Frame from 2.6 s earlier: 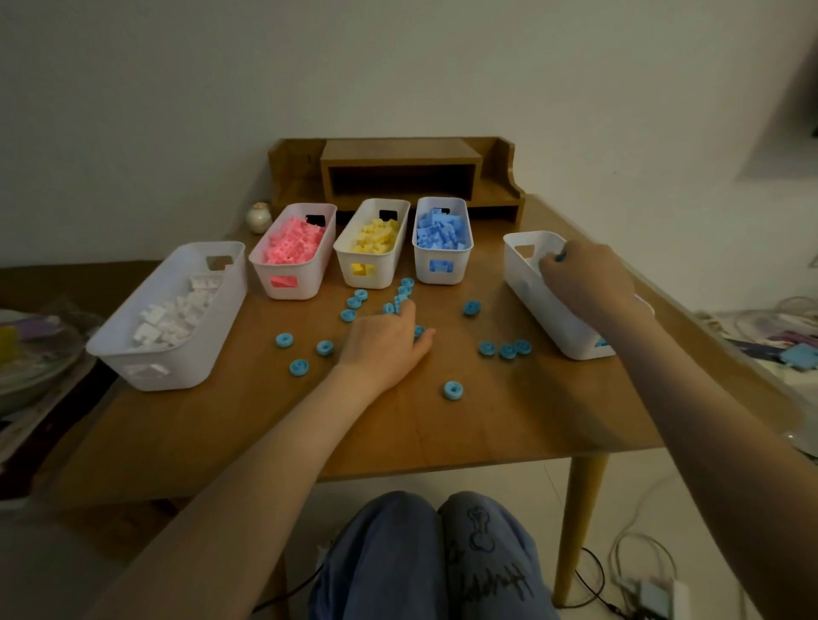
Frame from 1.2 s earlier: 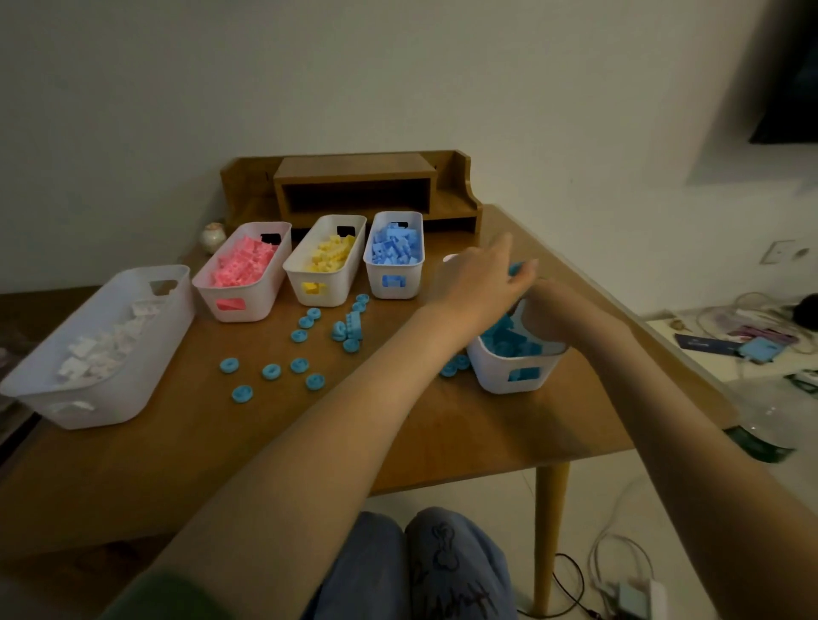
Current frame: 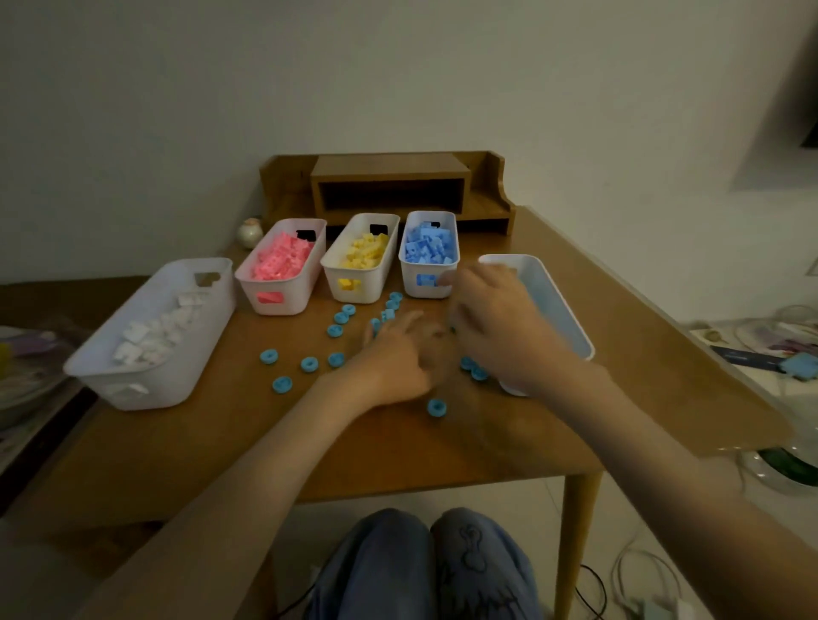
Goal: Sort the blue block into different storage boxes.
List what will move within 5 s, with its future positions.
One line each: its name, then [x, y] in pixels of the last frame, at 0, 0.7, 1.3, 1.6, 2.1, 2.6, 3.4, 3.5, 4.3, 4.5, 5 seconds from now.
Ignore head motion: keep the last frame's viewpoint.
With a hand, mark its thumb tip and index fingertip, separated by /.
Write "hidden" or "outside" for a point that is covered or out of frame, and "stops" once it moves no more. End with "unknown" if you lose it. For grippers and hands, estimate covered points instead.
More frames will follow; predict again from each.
round blue block: hidden hidden hidden hidden [501, 415] [501, 415] [501, 415] [501, 415] [442, 395] [435, 365] hidden
left hand: [453, 366]/[453, 330] [445, 376]/[443, 361] [424, 370]/[413, 370] [427, 359]/[412, 376] [487, 296]/[474, 310] [521, 302]/[511, 303] [449, 362]/[433, 313] [431, 363]/[410, 318] [401, 352]/[380, 331] [401, 352]/[382, 330] [459, 294]/[440, 299]
right hand: [452, 304]/[433, 271] [443, 354]/[441, 352] [457, 375]/[440, 357] [449, 361]/[437, 352] [520, 282]/[507, 277] [506, 293]/[485, 280] [479, 297]/[468, 288] [466, 330]/[457, 319] [436, 398]/[431, 395] [419, 364]/[408, 357] [536, 294]/[518, 290]

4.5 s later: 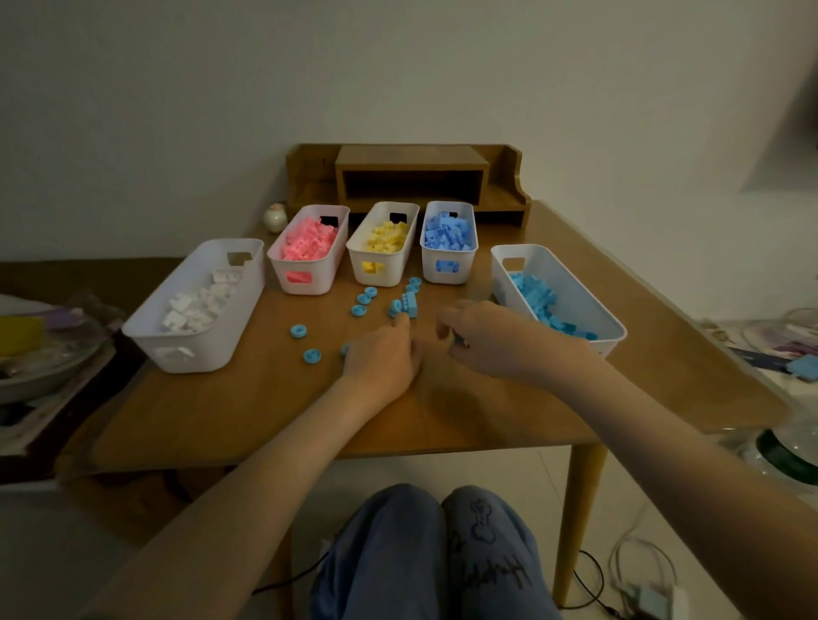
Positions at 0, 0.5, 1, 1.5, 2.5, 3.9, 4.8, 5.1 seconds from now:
long blue brick with round blocks: [406, 304] [406, 304] [406, 304] [406, 305] [406, 308] hidden [557, 312] [557, 312]
left hand: [423, 330]/[405, 309] [482, 276]/[463, 280] [579, 305]/[577, 267] [449, 329]/[432, 261] [356, 316]/[341, 316] [570, 288]/[562, 268] [387, 288]/[377, 281] [385, 282]/[372, 284]
right hand: [442, 339]/[431, 333] [553, 279]/[536, 275] [595, 277]/[576, 271] [444, 302]/[436, 263] [395, 314]/[399, 309] [591, 270]/[564, 252] [411, 283]/[422, 275] [405, 284]/[418, 266]

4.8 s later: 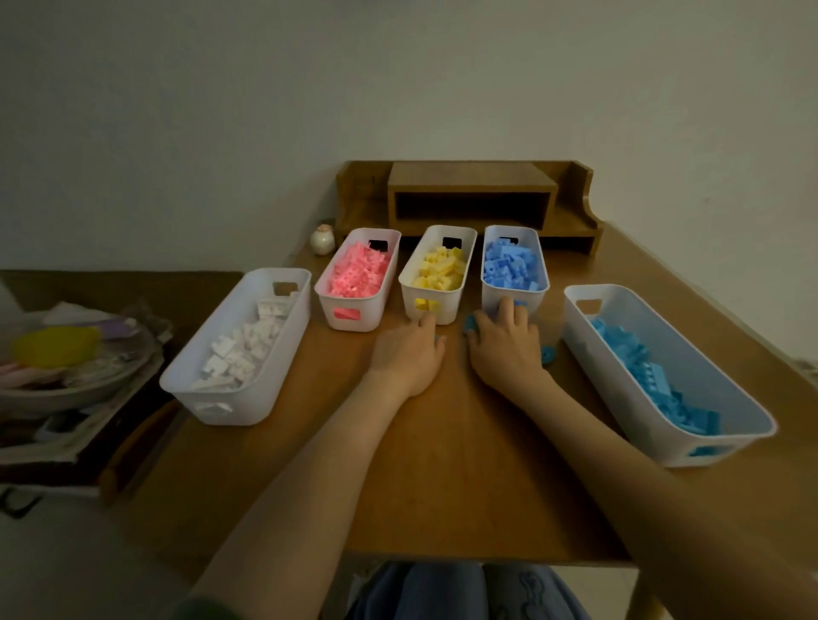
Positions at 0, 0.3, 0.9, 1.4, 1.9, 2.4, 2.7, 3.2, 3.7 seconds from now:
three round blue blocks: hidden hidden hidden hidden hidden [438, 338] [451, 346] [477, 362] hidden
left hand: [442, 330]/[430, 319] [441, 324]/[425, 323] [431, 326]/[416, 319] [452, 333]/[429, 329] [442, 328]/[429, 344] [436, 320]/[427, 331] [442, 328]/[429, 334] [478, 342]/[459, 372] [599, 282]/[579, 285]
right hand: [469, 324]/[481, 314] [462, 325]/[476, 303] [464, 325]/[467, 319] [455, 340]/[445, 329] [482, 330]/[482, 317] [490, 337]/[494, 322] [542, 355]/[539, 324] [537, 359]/[529, 334] [642, 304]/[641, 293]

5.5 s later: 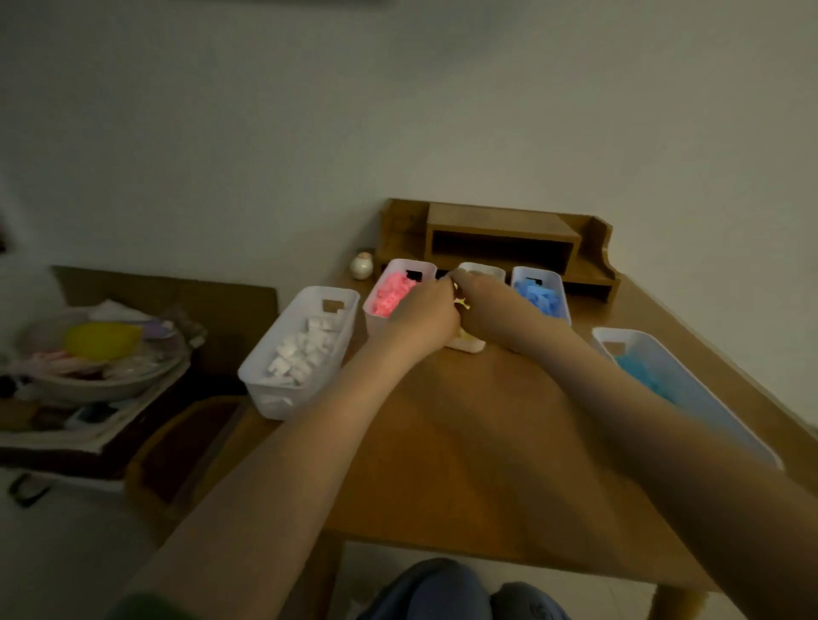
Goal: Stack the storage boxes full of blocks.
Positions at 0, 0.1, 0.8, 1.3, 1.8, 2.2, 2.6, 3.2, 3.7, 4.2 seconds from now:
white basket of white blocks: [300, 352] [300, 352] [300, 352] [300, 352] [300, 352] [300, 352] [301, 372] [127, 371] [117, 457] [173, 462]
small white figurine: [362, 266] [362, 266] [355, 264] [350, 244] [401, 242] stops
right hand: [455, 303]/[447, 279] [417, 292]/[408, 268] [353, 268]/[355, 247] [343, 250]/[353, 239] [398, 244]/[405, 229] [339, 231]/[347, 226] [296, 301]/[310, 289] [119, 352]/[171, 306] [131, 480]/[144, 478] [181, 489]/[192, 484]

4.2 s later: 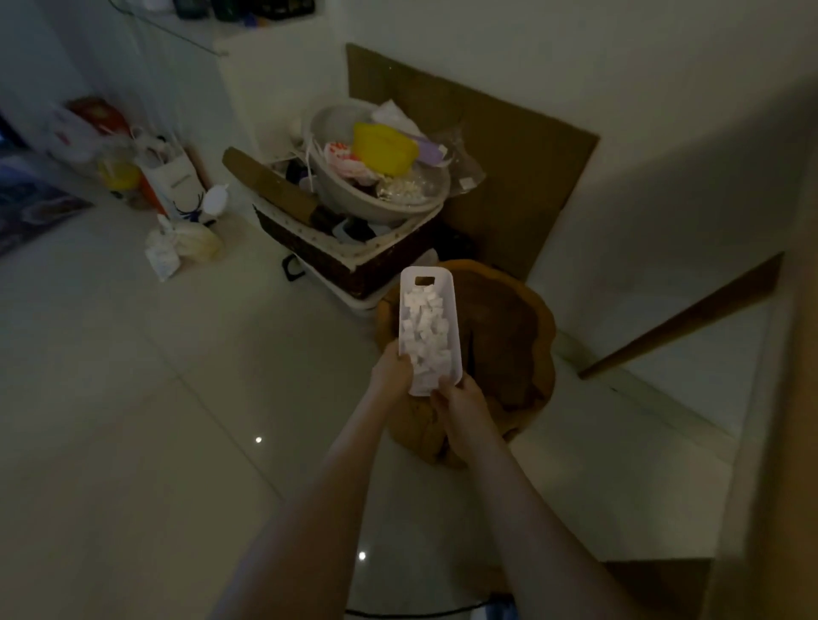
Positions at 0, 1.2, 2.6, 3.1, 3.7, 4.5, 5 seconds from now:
white basket of white blocks: [429, 329] [470, 501] [470, 501] [470, 501] [470, 501] [431, 334] [416, 328]
white basket of pink blocks: outside outside outside [444, 210] [395, 284] [500, 346] [474, 333]
left hand: [416, 340]/[412, 337] outside outside [332, 357]/[353, 318] [353, 333]/[372, 331] [423, 379]/[395, 372] [404, 377]/[389, 369]
right hand: [441, 374]/[446, 368] outside outside [364, 353]/[361, 321] [386, 397]/[372, 379] [495, 404]/[475, 399] [466, 394]/[455, 386]

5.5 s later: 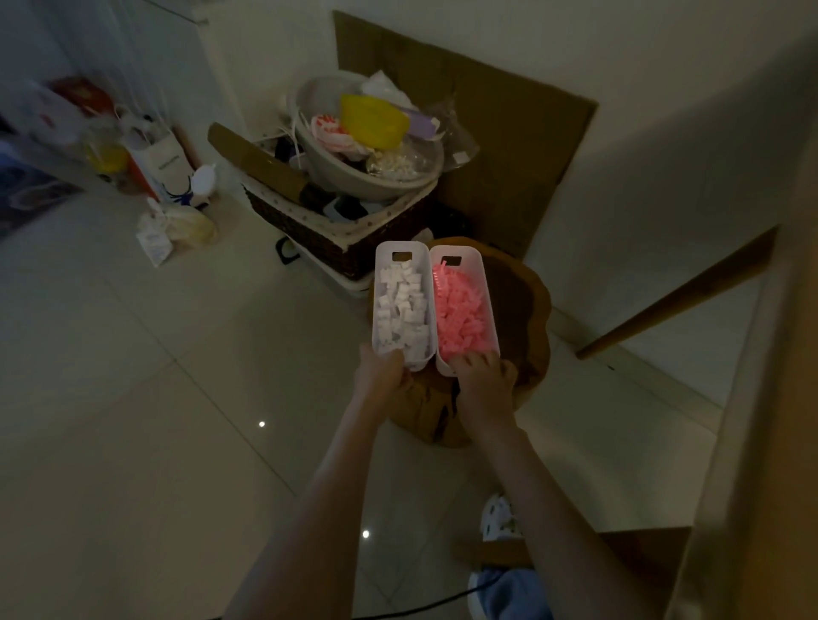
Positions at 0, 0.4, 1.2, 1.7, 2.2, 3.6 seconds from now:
white basket of white blocks: [403, 304] [402, 347] stops
white basket of yellow blocks: outside outside outside outside outside [315, 195]
left hand: [401, 351]/[385, 347] [354, 359]/[340, 345] [239, 459]/[293, 391] outside outside [223, 286]/[290, 280]
right hand: [461, 363]/[444, 353] [405, 376]/[403, 351] outside/[273, 513] outside outside [244, 360]/[220, 280]

